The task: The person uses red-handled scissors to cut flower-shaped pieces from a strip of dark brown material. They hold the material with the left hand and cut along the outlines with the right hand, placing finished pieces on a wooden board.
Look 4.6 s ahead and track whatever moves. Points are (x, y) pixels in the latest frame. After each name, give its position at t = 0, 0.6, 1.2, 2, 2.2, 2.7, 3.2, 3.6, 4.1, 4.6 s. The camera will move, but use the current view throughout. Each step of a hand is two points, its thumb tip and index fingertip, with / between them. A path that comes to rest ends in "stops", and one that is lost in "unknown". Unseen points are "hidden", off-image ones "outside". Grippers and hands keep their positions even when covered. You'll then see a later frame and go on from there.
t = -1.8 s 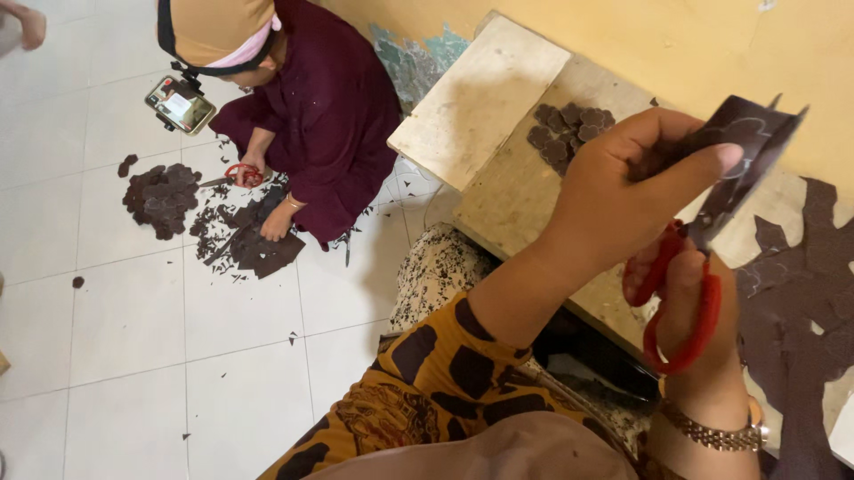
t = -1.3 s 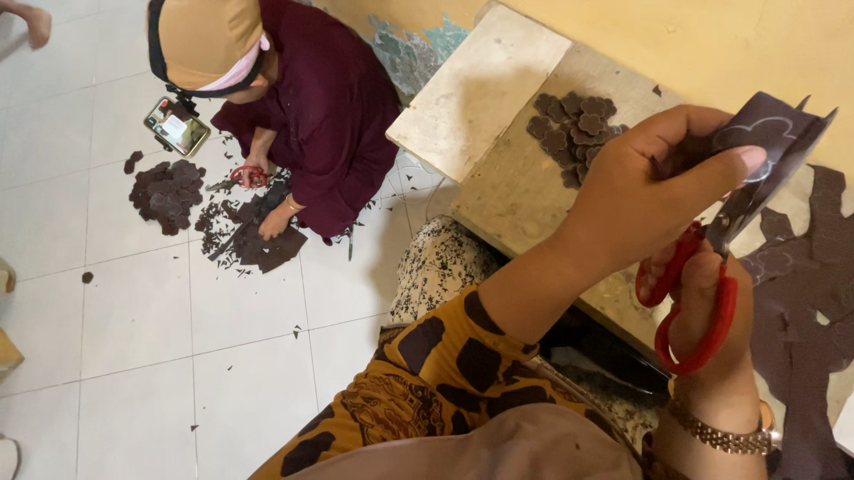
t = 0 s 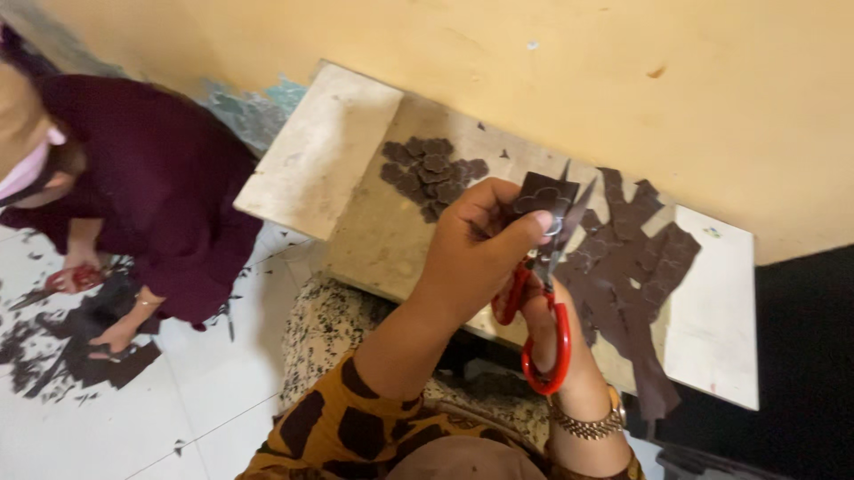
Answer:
red-handled scissors: (543, 275) (553, 285) (553, 272) (567, 304) (568, 303) (568, 303) (584, 299) (575, 301) stops
dark brown piece with flower outline: (546, 203) (545, 216) (547, 212) (557, 233) (559, 234) (562, 235) (590, 232) (575, 221) (572, 221) (565, 221)
left hand: (541, 219)/(536, 215) (546, 232)/(538, 229) (550, 225)/(546, 216) (563, 238)/(561, 248) (568, 238)/(566, 246) (568, 238)/(567, 248) (590, 259)/(595, 253) (576, 242)/(566, 256) (575, 238)/(566, 257) (568, 239)/(568, 245)
right hand: (534, 288)/(499, 289) (561, 308)/(517, 310) (557, 283)/(520, 297) (570, 328)/(536, 319) (574, 332)/(532, 319) (571, 330)/(539, 325) (586, 315)/(547, 313) (581, 326)/(530, 318) (569, 316)/(527, 310) (570, 316)/(540, 324)

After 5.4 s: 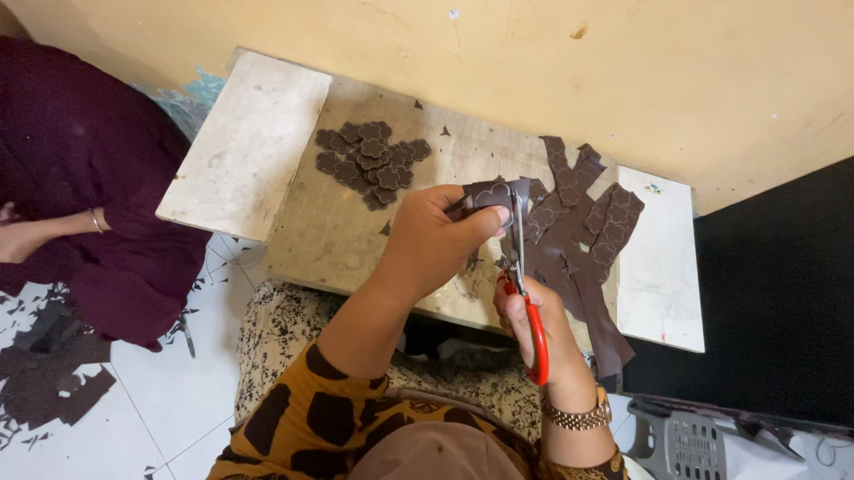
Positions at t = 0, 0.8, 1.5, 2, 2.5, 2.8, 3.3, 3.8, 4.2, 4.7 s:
dark brown piece with flower outline: (492, 199) (496, 202) (501, 212) (499, 217) (494, 209) (503, 220) (510, 226) (506, 226) (503, 224) (496, 227)
left hand: (498, 216)/(499, 218) (500, 220)/(500, 218) (504, 227)/(500, 225) (505, 235)/(497, 228) (500, 226)/(495, 214) (509, 235)/(502, 230) (510, 237)/(506, 233) (510, 242)/(511, 237) (510, 240)/(505, 234) (505, 246)/(485, 217)
right hand: (516, 298)/(507, 315) (517, 297)/(503, 310) (524, 308)/(500, 312) (516, 312)/(500, 309) (515, 304)/(500, 312) (521, 310)/(490, 310) (527, 310)/(486, 293) (528, 314)/(487, 304) (523, 314)/(489, 300) (523, 323)/(501, 315)

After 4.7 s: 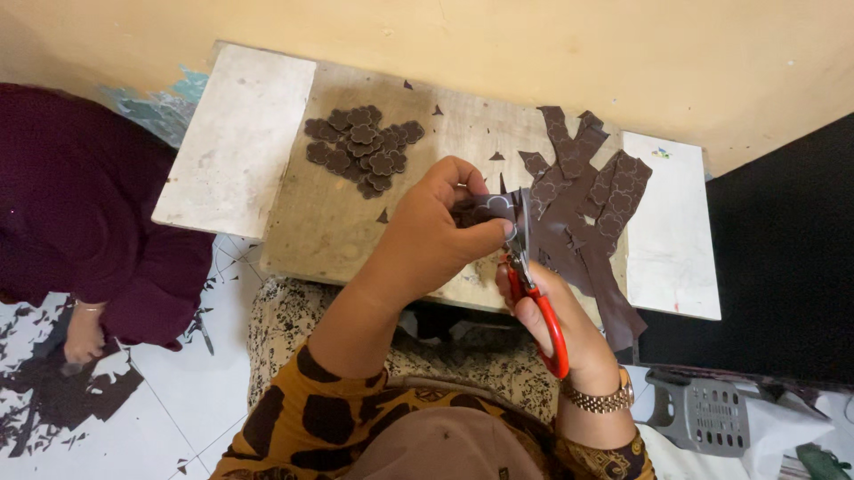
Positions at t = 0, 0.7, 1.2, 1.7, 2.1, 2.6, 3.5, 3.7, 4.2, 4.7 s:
dark brown piece with flower outline: (494, 208) (502, 203) (527, 211) (524, 206) (518, 201) (504, 207) (504, 186) (508, 188) (495, 182) (508, 175)
left hand: (505, 227)/(482, 198) (508, 217)/(500, 207) (525, 219)/(517, 221) (523, 217)/(515, 220) (515, 209)/(519, 210) (504, 211)/(505, 212) (514, 197)/(514, 199) (516, 198)/(517, 199) (501, 198)/(501, 197) (507, 197)/(511, 193)
right hand: (526, 305)/(506, 297) (533, 303)/(492, 285) (539, 294)/(500, 282) (531, 280)/(505, 281) (527, 280)/(507, 284) (519, 283)/(520, 298) (521, 269)/(497, 278) (523, 270)/(499, 285) (511, 272)/(503, 292) (518, 268)/(499, 281)

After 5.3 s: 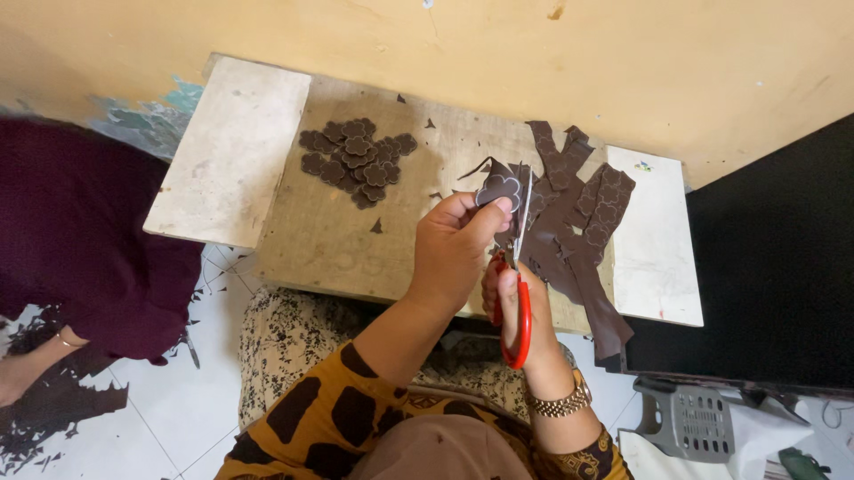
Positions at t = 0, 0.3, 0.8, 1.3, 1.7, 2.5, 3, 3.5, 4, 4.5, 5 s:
dark brown piece with flower outline: (500, 188) (494, 184) (492, 193) (489, 195) (484, 195) (500, 206) (500, 202) (487, 200) (485, 204) (480, 200) (482, 207)
left hand: (501, 205)/(502, 211) (493, 202)/(494, 206) (493, 210)/(492, 209) (491, 211)/(489, 211) (488, 208)/(487, 206) (505, 224)/(497, 229) (503, 217)/(498, 219) (488, 207)/(487, 207) (489, 212)/(489, 209) (485, 211)/(485, 210) (486, 214)/(487, 220)
right hand: (511, 271)/(491, 292) (503, 272)/(490, 293) (507, 285)/(494, 296) (505, 284)/(497, 301) (500, 286)/(490, 302) (519, 287)/(489, 298) (514, 276)/(498, 296) (503, 277)/(495, 301) (506, 279)/(496, 302) (502, 287)/(487, 298) (501, 292)/(487, 304)

